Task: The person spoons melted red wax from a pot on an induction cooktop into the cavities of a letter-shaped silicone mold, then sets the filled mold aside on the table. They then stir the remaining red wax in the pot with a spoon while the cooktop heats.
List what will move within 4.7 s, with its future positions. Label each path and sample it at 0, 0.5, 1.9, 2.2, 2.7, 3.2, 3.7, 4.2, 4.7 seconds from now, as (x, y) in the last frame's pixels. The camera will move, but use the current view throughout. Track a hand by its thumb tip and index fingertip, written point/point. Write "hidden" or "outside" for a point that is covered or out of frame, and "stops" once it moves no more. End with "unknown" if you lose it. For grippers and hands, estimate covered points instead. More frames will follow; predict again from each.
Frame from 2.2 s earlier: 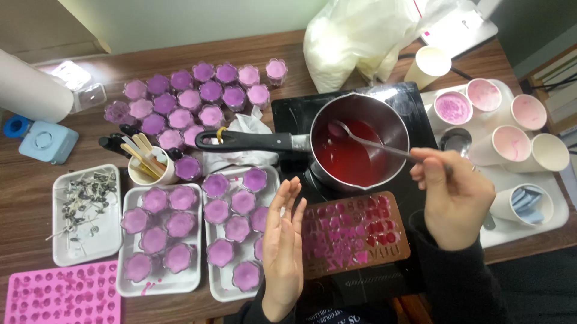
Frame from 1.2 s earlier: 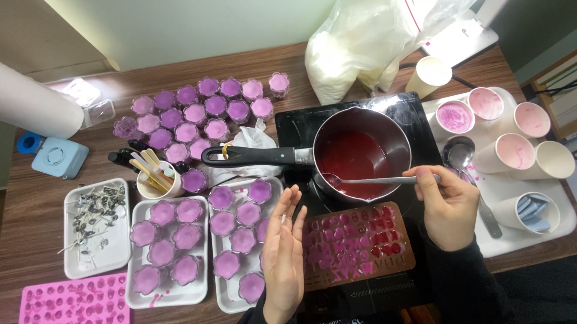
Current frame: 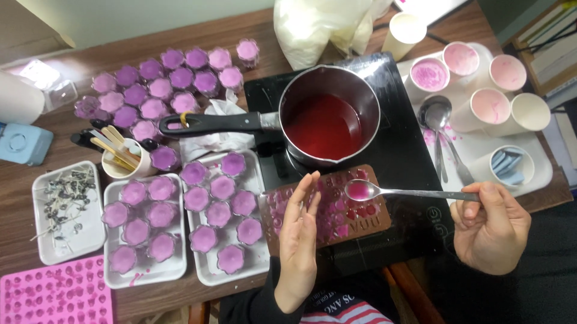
long-handled metal spoon: (413, 193) (411, 218) (420, 222) (421, 221) (422, 195) (424, 198) (420, 214) (429, 210) (428, 214)
left hand: (309, 212)/(308, 176) (312, 210)/(312, 176) (303, 210)/(302, 176) (301, 209)/(302, 175) (299, 210)/(297, 175) (297, 209)/(296, 174) (296, 206)/(297, 173) stops
right hand: (492, 185)/(469, 196) (476, 205)/(458, 213) (481, 208)/(463, 219) (483, 206)/(465, 218) (504, 182)/(480, 203) (505, 179)/(478, 193) (482, 191)/(463, 205) (496, 189)/(476, 202) (484, 190)/(464, 207)

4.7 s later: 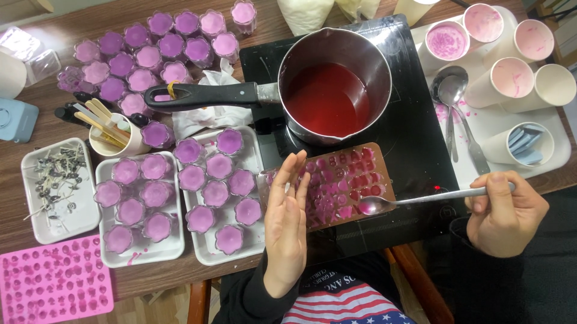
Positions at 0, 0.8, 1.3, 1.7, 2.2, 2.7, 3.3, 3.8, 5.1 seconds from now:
long-handled metal spoon: (433, 198) (440, 195) (432, 194) (429, 193) (436, 196) (439, 197) (449, 137) (390, 90) (361, 104)
left hand: (289, 194)/(293, 156) (287, 193)/(291, 156) (288, 192)/(292, 156) (288, 193)/(291, 156) (289, 192)/(291, 155) (288, 193)/(291, 155) (283, 192)/(286, 154) (286, 184)/(286, 146) (260, 200)/(260, 159)
right hand: (495, 173)/(473, 192) (512, 174)/(489, 189) (500, 171)/(477, 188) (492, 169)/(470, 187) (500, 173)/(477, 191) (503, 174)/(481, 191) (562, 111)/(525, 143) (444, 85)/(424, 94) (434, 94)/(417, 101)

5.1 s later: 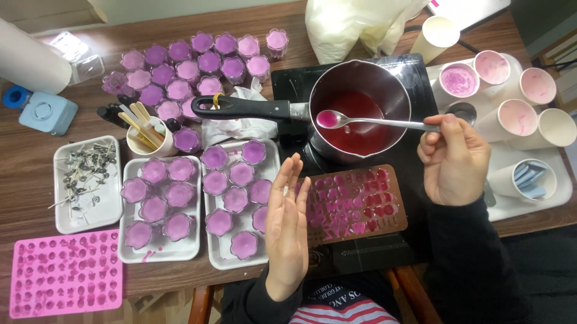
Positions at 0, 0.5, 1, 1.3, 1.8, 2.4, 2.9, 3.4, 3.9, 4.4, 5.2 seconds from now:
long-handled metal spoon: (382, 121) (429, 154) (441, 208) (440, 216) (441, 218) (445, 217) (447, 218) (452, 217) (457, 217) (459, 217) (465, 162)
left hand: (289, 196)/(289, 160) (319, 205)/(319, 168) (344, 204)/(341, 169) (347, 203)/(344, 168) (337, 201)/(334, 165) (332, 200)/(327, 164) (330, 200)/(326, 165) stops
right hand: (450, 118)/(434, 123) (513, 155)/(490, 166) (521, 197)/(494, 209) (515, 204)/(490, 214) (513, 206)/(488, 217) (515, 206)/(490, 217) (519, 206)/(492, 217) (525, 205)/(497, 217) (526, 207)/(500, 217) (526, 206)/(500, 219) (567, 147)/(532, 169)

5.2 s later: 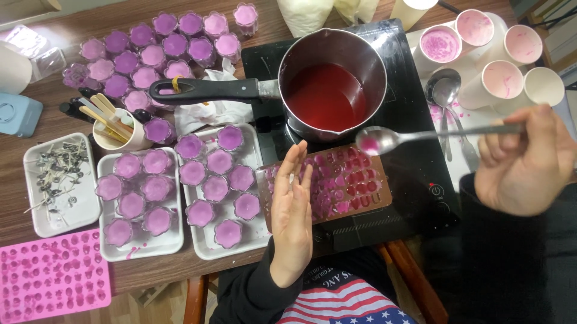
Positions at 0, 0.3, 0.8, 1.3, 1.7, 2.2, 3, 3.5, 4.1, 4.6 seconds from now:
long-handled metal spoon: (444, 134) (406, 86) (377, 75) (364, 107) (358, 101) (402, 118) (441, 188) (444, 187) (446, 186) (451, 183)
left hand: (299, 185)/(295, 147) (296, 179)/(293, 142) (289, 172)/(284, 135) (282, 173)/(280, 136) (285, 177)/(280, 139) (304, 186)/(293, 145) (359, 204)/(336, 157) (357, 202)/(339, 161) (350, 202)/(329, 160) (346, 202)/(322, 159)
right hand: (546, 109)/(512, 136) (497, 71)/(465, 96) (412, 63)/(400, 71) (402, 77)/(386, 92) (422, 84)/(406, 94) (484, 100)/(462, 115) (517, 164)/(491, 181) (515, 161)/(489, 180) (515, 159)/(490, 178) (524, 156)/(497, 177)

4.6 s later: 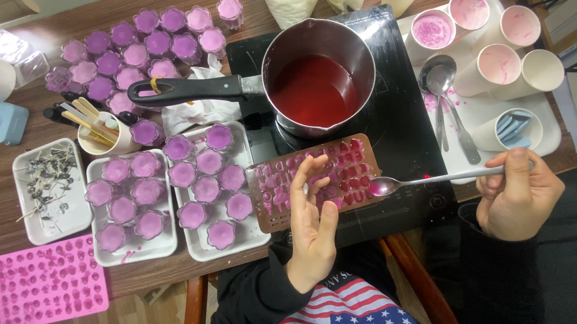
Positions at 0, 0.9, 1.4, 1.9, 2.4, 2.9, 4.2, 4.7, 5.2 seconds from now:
long-handled metal spoon: (444, 177) (448, 178) (448, 172) (428, 157) (404, 162) (412, 157) (363, 111) (360, 103) (369, 106)
brown silicone letter mold: (315, 183) (315, 183) (315, 183) (315, 183) (314, 183) (326, 175) (328, 170) stops
left hand: (333, 202)/(309, 158) (329, 201)/(312, 158) (305, 198)/(293, 157) (244, 197)/(226, 161) (249, 199)/(237, 168) (267, 191)/(252, 160) (259, 176)/(259, 143) (256, 180)/(247, 145) (256, 182)/(252, 148)
right hand: (517, 148)/(489, 170) (518, 151)/(491, 172) (529, 140)/(498, 163) (513, 120)/(486, 144) (478, 124)/(457, 150) (488, 123)/(469, 147) (402, 85)/(390, 96) (431, 81)/(413, 95) (441, 86)/(422, 101)

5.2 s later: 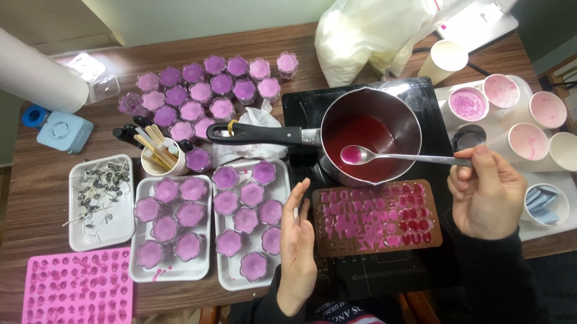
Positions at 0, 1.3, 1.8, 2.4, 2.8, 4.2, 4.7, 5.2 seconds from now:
long-handled metal spoon: (409, 157) (396, 225) (396, 226) (405, 225) (403, 226) (406, 228) (410, 227) (400, 228)
right hand: (483, 150)/(463, 160) (452, 211)/(436, 215) (452, 212)/(436, 215) (462, 210)/(446, 218) (461, 210)/(443, 219) (465, 214)/(447, 222) (471, 212)/(453, 221) (454, 211)/(438, 220)

